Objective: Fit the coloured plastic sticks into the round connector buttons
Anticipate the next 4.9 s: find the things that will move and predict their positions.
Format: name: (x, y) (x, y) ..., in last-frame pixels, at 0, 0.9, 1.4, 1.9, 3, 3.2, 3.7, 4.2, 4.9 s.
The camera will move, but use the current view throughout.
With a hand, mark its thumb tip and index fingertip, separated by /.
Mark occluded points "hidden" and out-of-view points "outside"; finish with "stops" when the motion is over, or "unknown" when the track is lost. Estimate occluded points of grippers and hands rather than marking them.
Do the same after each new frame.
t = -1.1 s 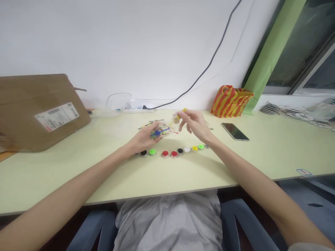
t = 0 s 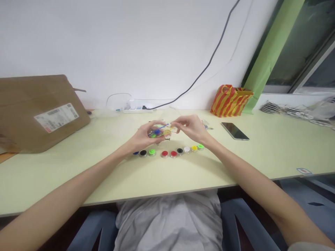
clear plastic bag of coloured parts: (161, 130) (155, 125) (157, 128) (158, 130) (160, 133) (161, 132) (155, 126) (157, 126) (162, 130)
white plastic stick: hidden (187, 128) (184, 113) (170, 124) hidden hidden hidden hidden hidden
left hand: (167, 140)/(166, 125) (163, 135)/(161, 119) (165, 135)/(163, 123) (157, 134)/(161, 122) (162, 129)/(167, 125) (162, 129)/(166, 123) (154, 121)/(155, 116) (153, 120)/(152, 116) (155, 119)/(160, 118)
right hand: (172, 123)/(172, 128) (193, 128)/(190, 129) (191, 109)/(185, 111) (169, 123)/(175, 124) (171, 124)/(171, 118) (171, 125)/(173, 107) (168, 138)/(169, 139) (174, 133)/(176, 136) (172, 124)/(166, 118)

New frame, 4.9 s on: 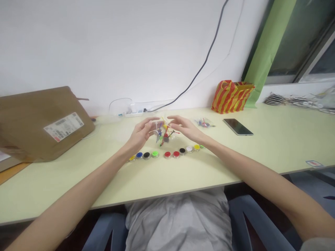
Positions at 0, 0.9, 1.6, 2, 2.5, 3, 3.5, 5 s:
clear plastic bag of coloured parts: (163, 132) (163, 138) (163, 138) (163, 137) (163, 137) (162, 137) (159, 128) (205, 122)
left hand: (155, 122)/(160, 120) (158, 121)/(159, 122) (159, 124)/(155, 126) (163, 127)/(158, 117) (165, 128)/(167, 129) (159, 122)/(162, 124) (146, 114)/(150, 113) (157, 135)/(163, 136)
right hand: (172, 125)/(166, 119) (173, 122)/(171, 122) (177, 123)/(174, 122) (170, 125)/(172, 129) (169, 126)/(166, 132) (167, 127)/(165, 125) (164, 130)/(164, 132) (183, 131)/(182, 131)

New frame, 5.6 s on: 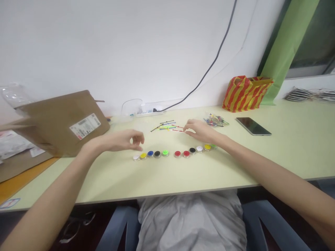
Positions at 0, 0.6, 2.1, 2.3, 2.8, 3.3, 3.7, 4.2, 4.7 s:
white round connector button: (136, 158) (142, 149) (172, 144) stops
white plastic stick: hidden hidden hidden (184, 130) (180, 128) (168, 142) (168, 143) (172, 143) (172, 144)
left hand: (143, 149)/(141, 147) (147, 146)/(142, 150) (174, 145)/(172, 146) (175, 146)/(172, 146) (174, 147)/(174, 146) (172, 147)/(171, 148) (171, 149)/(172, 147) (171, 145)/(172, 146) (171, 145)/(173, 146)
right hand: (187, 132)/(184, 133) (188, 132)/(183, 132) (187, 137)/(187, 138) (187, 133)/(185, 134) (176, 131)/(177, 130) (171, 143)/(173, 143) (174, 143)/(173, 145) stops

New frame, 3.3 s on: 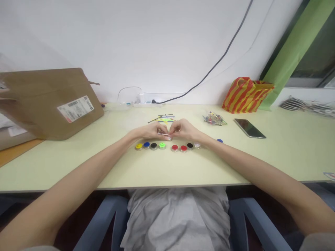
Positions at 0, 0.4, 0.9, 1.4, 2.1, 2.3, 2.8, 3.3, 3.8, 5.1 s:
white round connector button: (169, 138) (168, 138) (169, 139) (169, 139) (169, 138) (169, 138) (164, 135) (166, 131) (168, 131) hidden
white plastic stick: (164, 135) (164, 136) (168, 137) (169, 137) (172, 136) (172, 136) (168, 134) (169, 130) stops
left hand: (169, 140)/(166, 141) (167, 142)/(168, 141) (167, 138)/(168, 140) (168, 138)/(169, 140) (170, 141)/(169, 139) (170, 141)/(169, 139) (167, 138)/(166, 136) (169, 135)/(169, 134) (169, 132)/(168, 130) (175, 143)/(172, 144)
right hand: (168, 136)/(170, 137) (170, 137)/(170, 139) (171, 137)/(169, 140) (172, 137)/(170, 140) (184, 122)/(179, 126) (188, 120)/(183, 124) (187, 121)/(183, 125) (186, 124)/(183, 125) (186, 126)/(184, 129) (187, 125)/(186, 128)

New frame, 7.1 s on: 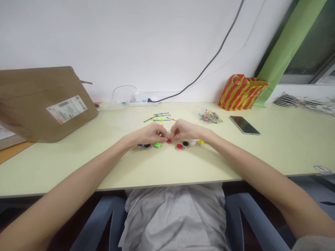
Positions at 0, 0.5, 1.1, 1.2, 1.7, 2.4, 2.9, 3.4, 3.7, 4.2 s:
red round connector button: (169, 141) (169, 140) (169, 139) (170, 131) (174, 127) stops
red plastic stick: (168, 139) (167, 139) (165, 138) (165, 130) (171, 125) stops
green round connector button: (158, 145) (158, 145) (158, 145) (158, 146) (162, 143) (163, 144) (164, 143) (165, 142) (169, 139) (169, 139)
green plastic stick: (161, 119) (161, 119) (161, 119) (161, 119) (161, 119) (161, 119) (163, 117) (164, 122) (174, 126) (169, 130)
left hand: (167, 141)/(167, 143) (162, 141)/(160, 142) (157, 145)/(154, 139) (157, 146)/(154, 139) (162, 146)/(160, 143) (163, 146)/(160, 143) (164, 144)/(159, 142) (166, 144)/(162, 142) (170, 141)/(165, 140) (167, 130)/(161, 135)
right hand: (171, 142)/(173, 144) (173, 142)/(170, 142) (169, 140)/(170, 140) (171, 132)/(171, 133) (175, 120)/(173, 122) (169, 119)/(168, 120) (168, 120)/(165, 117) (173, 125)/(172, 128) (179, 123)/(178, 125) (172, 130)/(175, 133)

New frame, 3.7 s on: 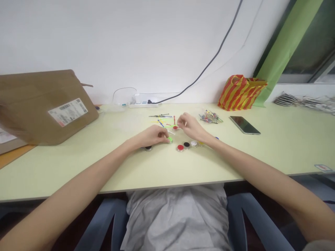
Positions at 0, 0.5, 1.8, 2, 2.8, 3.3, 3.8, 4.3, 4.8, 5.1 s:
green plastic stick: (175, 127) (170, 131) (171, 138) (171, 138) (171, 138) (171, 138) (170, 132) (171, 134) stops
black round connector button: (148, 147) (148, 147) (148, 147) (148, 147) (148, 147) (148, 147) (148, 147) (148, 147) (149, 147) (156, 145)
left hand: (171, 141)/(167, 141) (168, 131)/(162, 136) (169, 138)/(160, 140) (169, 138)/(160, 140) (169, 139)/(161, 143) (170, 137)/(162, 142) (168, 132)/(162, 137) (167, 133)/(162, 138) (149, 145)/(149, 143) (158, 145)/(155, 144)
right hand: (180, 124)/(179, 126) (174, 131)/(177, 134) (177, 140)/(185, 136) (176, 140)/(183, 138) (176, 139)/(181, 140) (175, 139)/(180, 139) (174, 134)/(178, 136) (176, 128)/(179, 132) (178, 124)/(177, 126) (180, 121)/(179, 123)

